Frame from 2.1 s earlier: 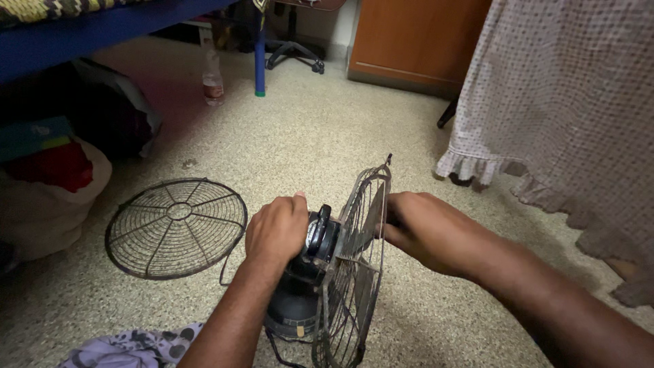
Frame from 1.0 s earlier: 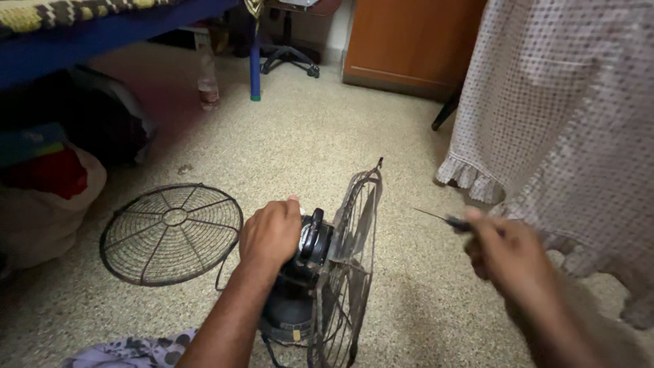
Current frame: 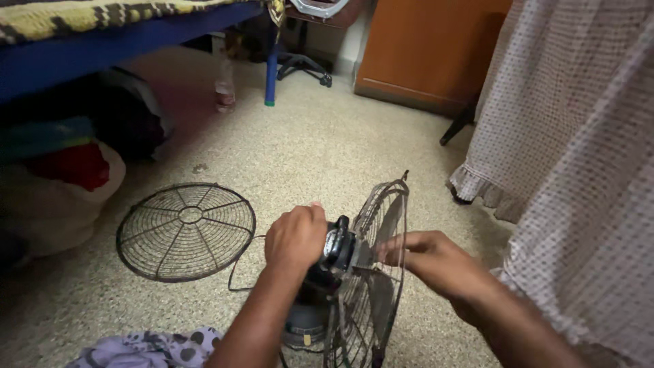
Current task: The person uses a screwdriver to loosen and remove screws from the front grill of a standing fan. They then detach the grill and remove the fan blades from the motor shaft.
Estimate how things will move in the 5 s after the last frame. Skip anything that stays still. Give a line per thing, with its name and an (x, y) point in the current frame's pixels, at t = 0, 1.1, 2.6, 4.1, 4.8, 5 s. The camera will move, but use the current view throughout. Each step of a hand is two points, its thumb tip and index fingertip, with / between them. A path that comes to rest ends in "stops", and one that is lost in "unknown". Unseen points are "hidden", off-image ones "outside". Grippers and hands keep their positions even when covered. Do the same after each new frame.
black table fan with wire rear guard: (345, 278) (345, 280) (339, 278) (328, 271) (333, 260) (339, 254)
black-handled screwdriver: hidden hidden hidden hidden (407, 255) (395, 264)
left hand: (317, 203)/(312, 224) (311, 203)/(309, 223) (311, 204)/(304, 223) (295, 212)/(283, 229) (294, 213)/(284, 237) (307, 215)/(297, 219)
right hand: (384, 254)/(381, 258) (378, 270)/(386, 271) (379, 253)/(378, 254) unknown

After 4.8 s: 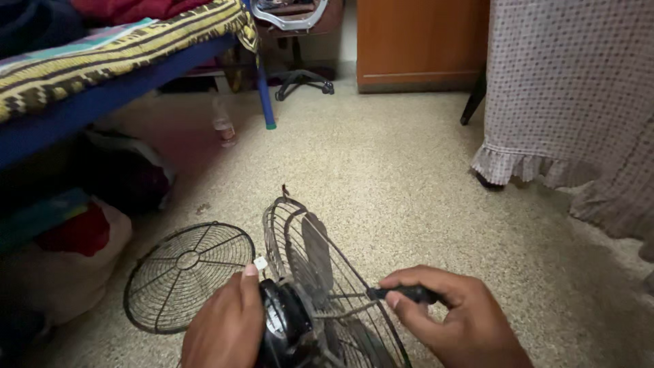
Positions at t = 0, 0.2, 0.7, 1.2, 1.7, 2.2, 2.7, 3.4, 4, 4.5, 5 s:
black-handled screwdriver: (386, 294) (382, 302) (373, 304) (374, 303) (368, 297) (361, 294) (360, 294) (354, 293) (341, 289) (339, 281) (345, 281)
left hand: (244, 262)/(250, 286) (254, 265)/(255, 267) (270, 270)/(276, 267) (265, 268)/(277, 266) (264, 266)/(275, 269) (263, 265)/(276, 271) (261, 265)/(276, 272) (259, 264)/(275, 274) stops
right hand: (392, 302)/(384, 293) (390, 315)/(385, 301) (380, 320)/(379, 297) (387, 316)/(380, 298) (375, 306)/(362, 296) (367, 306)/(356, 297) (370, 310)/(357, 296) (359, 307)/(351, 295) (346, 298)/(354, 303) (336, 280)/(358, 292) (344, 273)/(351, 276)

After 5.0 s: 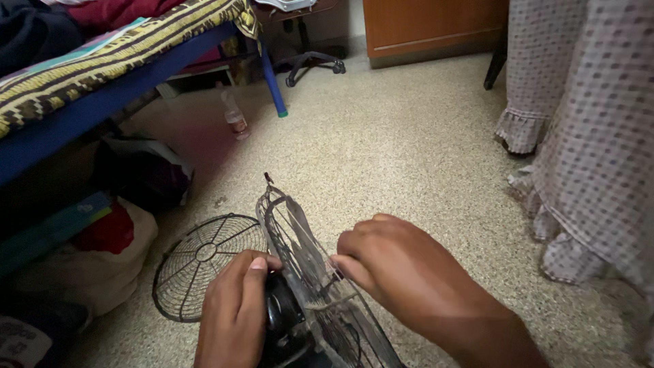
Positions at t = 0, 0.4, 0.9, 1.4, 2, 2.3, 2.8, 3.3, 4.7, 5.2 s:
black-handled screwdriver: (338, 273) (352, 261) (351, 274) (351, 274) (342, 266) (343, 263) (342, 258) (339, 251) (352, 266) (391, 307)
right hand: (336, 266)/(345, 267) (343, 273)/(346, 265) (351, 289)/(345, 278) (349, 296)/(340, 284) (345, 279)/(342, 271) (341, 278)/(342, 271) (338, 272)/(338, 267) (333, 265)/(336, 260) (356, 271)/(367, 277) (388, 306)/(385, 302)

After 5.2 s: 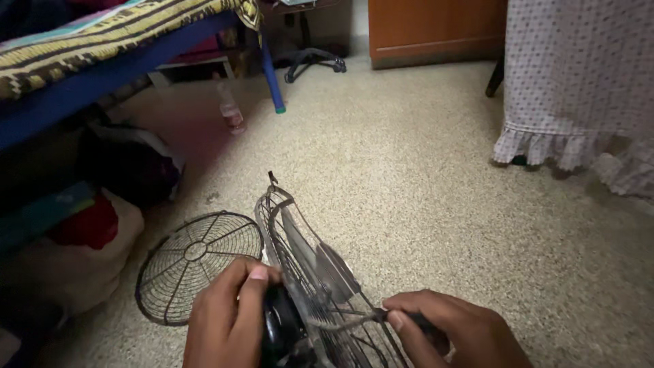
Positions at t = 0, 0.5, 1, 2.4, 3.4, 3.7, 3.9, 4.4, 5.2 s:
black table fan with wire rear guard: (301, 305) (298, 296) (297, 297) (294, 326) (296, 319) (297, 320) (300, 323) stops
black-handled screwdriver: (399, 319) (374, 315) (370, 313) (355, 335) (376, 311) (376, 313) (378, 314) (370, 309) (354, 304)
left hand: (255, 266)/(271, 279) (252, 266)/(267, 276) (250, 264)/(266, 279) (272, 263)/(281, 271) (269, 259)/(279, 271) (271, 256)/(282, 269) (280, 258)/(287, 262) (286, 279)/(280, 249) (282, 286)/(280, 257)
right hand: (395, 318)/(391, 314) (386, 332)/(382, 318) (380, 333)/(379, 318) outside/(368, 342) (371, 321)/(367, 307) (367, 322)/(363, 305) (363, 320)/(360, 308) (358, 315)/(356, 305) (350, 316)/(350, 305)

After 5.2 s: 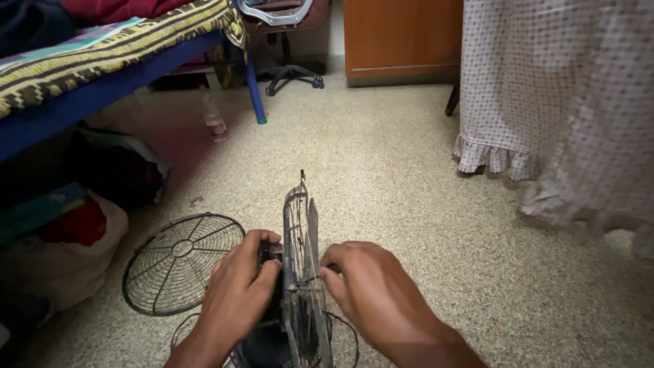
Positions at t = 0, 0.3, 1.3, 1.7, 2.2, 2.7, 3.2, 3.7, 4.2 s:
black-handled screwdriver: (329, 269) (322, 262) (351, 271) (349, 290) (418, 255) (337, 257) (355, 254) (341, 264) (337, 282)
right hand: (326, 276)/(326, 271) (323, 270)/(322, 269) (343, 271)/(338, 269) (344, 293)/(342, 294) (422, 259)/(410, 259) (321, 301)/(320, 281) (334, 263)/(331, 266) (342, 296)/(323, 285) (334, 309)/(319, 310)

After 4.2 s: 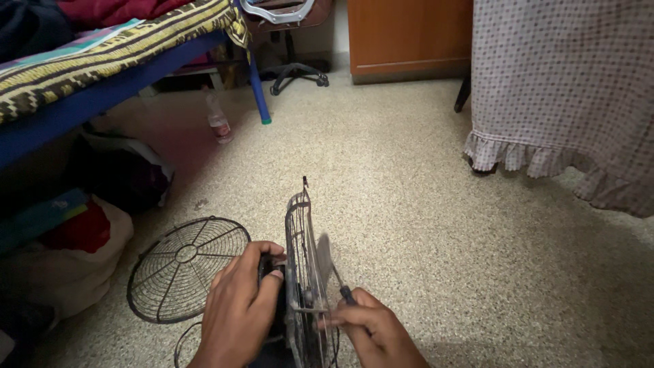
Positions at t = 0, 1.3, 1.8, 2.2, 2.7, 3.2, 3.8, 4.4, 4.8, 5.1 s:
black-handled screwdriver: (345, 292) (375, 320) (396, 276) (351, 293) (349, 270) (414, 314) (354, 303) (344, 303) (341, 302) (339, 299)
left hand: (274, 272)/(275, 250) (278, 269)/(277, 248) (275, 266)/(277, 249) (274, 266)/(277, 250) (273, 264)/(278, 250) (276, 259)/(284, 246) stops
right hand: (342, 320)/(326, 322) (378, 337)/(358, 319) (390, 278)/(365, 289) (348, 294)/(335, 304) (347, 276)/(334, 285) (412, 322)/(409, 315) (337, 306)/(343, 301) (329, 303)/(335, 302) (327, 304)/(334, 298) (322, 302)/(333, 300)

